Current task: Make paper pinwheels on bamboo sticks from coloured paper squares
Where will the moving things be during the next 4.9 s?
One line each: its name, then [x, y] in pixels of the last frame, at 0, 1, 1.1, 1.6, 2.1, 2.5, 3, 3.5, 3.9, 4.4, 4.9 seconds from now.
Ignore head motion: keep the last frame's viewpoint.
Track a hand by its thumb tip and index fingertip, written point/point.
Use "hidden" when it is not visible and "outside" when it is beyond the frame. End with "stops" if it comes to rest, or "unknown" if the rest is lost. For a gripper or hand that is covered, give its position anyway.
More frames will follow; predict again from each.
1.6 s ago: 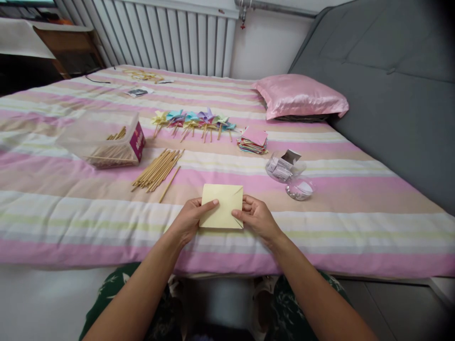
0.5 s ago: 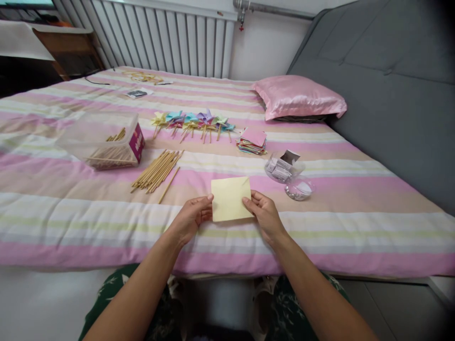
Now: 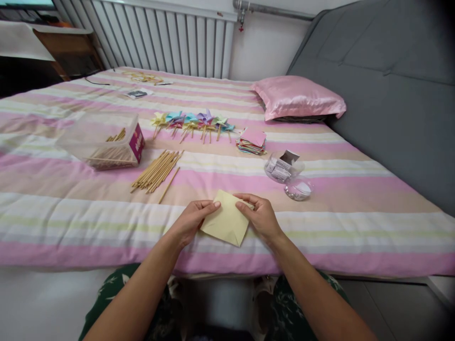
pale yellow paper square: [226, 218] [214, 203] [214, 203] [211, 199] [212, 200] [214, 203] [215, 203] [220, 209] [220, 210] [220, 212] [221, 214]
left hand: [222, 204]/[229, 208] [216, 199]/[218, 200] [216, 199]/[218, 201] [212, 197]/[215, 196] [214, 197]/[217, 198] [215, 199]/[218, 202] [216, 199]/[218, 200] [221, 204]/[223, 207] [222, 205]/[223, 209] [223, 207]/[224, 211] [225, 210]/[224, 216]
right hand: [237, 204]/[233, 197] [242, 200]/[245, 198] [242, 201]/[245, 201] [237, 208]/[233, 205] [231, 213]/[230, 210] [229, 217]/[224, 215] [241, 204]/[236, 201] [237, 203]/[241, 201] [235, 206]/[239, 206] [238, 214]/[232, 213] [235, 214]/[230, 218]

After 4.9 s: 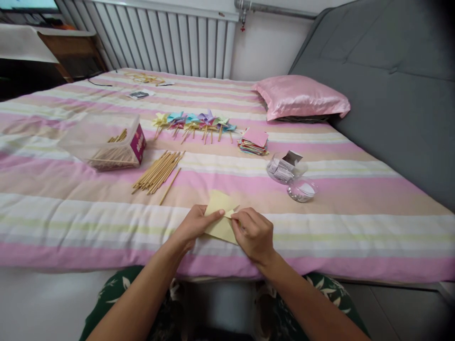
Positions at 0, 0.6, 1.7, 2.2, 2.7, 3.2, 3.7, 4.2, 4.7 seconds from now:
pale yellow paper square: [223, 216] [221, 214] [230, 223] [232, 211] [230, 211] [225, 212] [221, 211] [223, 214] [224, 214]
left hand: [227, 212]/[226, 218] [227, 213]/[224, 214] [233, 223]/[233, 214] [221, 203]/[227, 208] [230, 210]/[230, 212] [225, 206]/[226, 205] [221, 205]/[223, 206] [225, 209]/[227, 209] [225, 208]/[227, 207]
right hand: [238, 216]/[232, 221] [232, 221]/[228, 214] [232, 221]/[232, 209] [237, 211]/[238, 202] [235, 211]/[238, 205] [234, 213]/[245, 188] [235, 219]/[231, 217] [230, 225]/[229, 226] [233, 219]/[235, 223]

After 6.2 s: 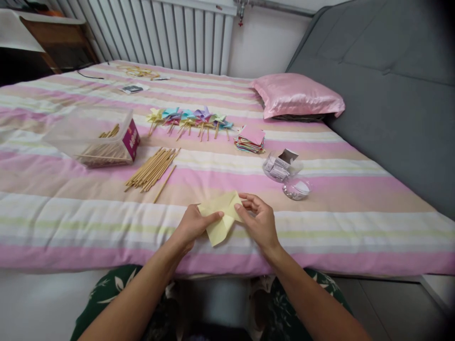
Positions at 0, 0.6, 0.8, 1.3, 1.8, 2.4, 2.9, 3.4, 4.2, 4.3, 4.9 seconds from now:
left hand: [226, 213]/[224, 212] [227, 216]/[225, 215] [228, 218]/[226, 214] [229, 222]/[227, 221] [228, 220]/[226, 218] [223, 213]/[221, 212] [222, 215]/[222, 211] [221, 214]/[222, 212] [221, 214]/[222, 211] [221, 214]/[222, 211] [222, 212]/[223, 207]
right hand: [237, 205]/[240, 195] [240, 206]/[241, 203] [238, 206]/[239, 207] [240, 206]/[244, 211] [237, 208]/[240, 208] [237, 213]/[231, 214] [235, 217]/[225, 215] [237, 216]/[225, 216] [237, 217]/[225, 217] [237, 216]/[225, 216] [238, 207]/[237, 204]

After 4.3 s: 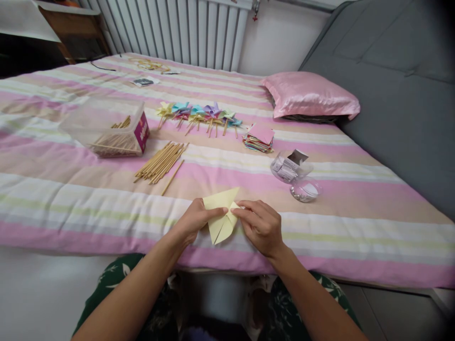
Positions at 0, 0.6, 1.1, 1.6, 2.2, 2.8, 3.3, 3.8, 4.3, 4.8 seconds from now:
pale yellow paper square: [225, 213] [228, 211] [233, 200] [227, 201] [228, 197] [225, 203] [224, 205] [226, 211] stops
left hand: [229, 209]/[229, 207] [230, 207]/[231, 203] [232, 211]/[231, 210] [214, 198]/[221, 190] [202, 178]/[218, 183] [223, 202]/[222, 199] [225, 203]/[224, 200] [224, 197]/[229, 201] [227, 204]/[231, 204] [228, 208]/[229, 207]
right hand: [244, 213]/[233, 212] [246, 204]/[245, 201] [254, 195]/[252, 200] [244, 208]/[256, 185] [243, 211]/[236, 207] [236, 216]/[232, 218] [234, 213]/[233, 218] [237, 209]/[241, 217] [236, 212]/[242, 214] [234, 214]/[241, 217]

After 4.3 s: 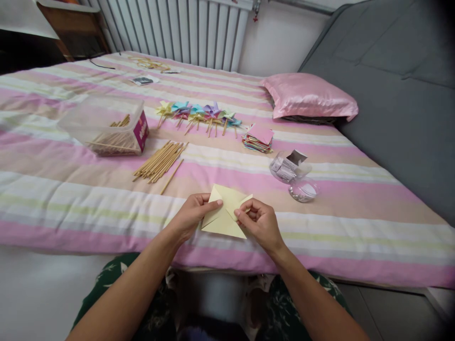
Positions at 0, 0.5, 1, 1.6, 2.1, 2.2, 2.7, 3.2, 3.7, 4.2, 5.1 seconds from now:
left hand: [226, 203]/[230, 204] [227, 208]/[228, 207] [230, 213]/[228, 205] [228, 207]/[226, 198] [230, 207]/[228, 199] [229, 206]/[228, 199] [225, 200]/[227, 198] [224, 199]/[226, 197] [224, 199]/[226, 198] [223, 203]/[227, 198] [227, 206]/[227, 206]
right hand: [235, 211]/[241, 214] [233, 214]/[240, 217] [233, 214]/[239, 216] [232, 213]/[237, 197] [234, 210]/[234, 206] [235, 210]/[234, 205] [237, 209]/[237, 197] [246, 201]/[244, 194] [256, 196]/[247, 189] [242, 219]/[237, 213] [237, 217]/[242, 220]

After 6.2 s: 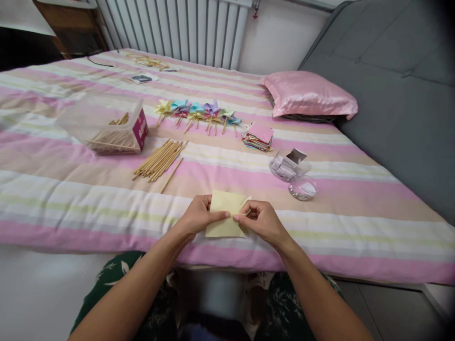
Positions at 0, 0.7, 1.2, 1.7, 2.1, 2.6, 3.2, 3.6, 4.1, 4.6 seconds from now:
pale yellow paper square: [228, 213] [229, 206] [232, 210] [233, 218] [232, 219] [222, 203] [221, 203] [224, 205] [227, 206] [229, 206]
left hand: [233, 214]/[231, 208] [231, 205]/[228, 198] [235, 209]/[233, 203] [236, 219]/[232, 218] [235, 220]/[232, 219] [222, 202]/[222, 199] [220, 201]/[221, 200] [226, 205]/[225, 204] [230, 205]/[229, 203] [232, 206]/[231, 206]
right hand: [234, 216]/[241, 221] [234, 210]/[234, 200] [237, 209]/[235, 206] [235, 218]/[231, 215] [233, 218]/[231, 216] [248, 202]/[252, 187] [231, 221]/[226, 217] [231, 217]/[231, 219] [235, 209]/[235, 215] [236, 208]/[239, 215]

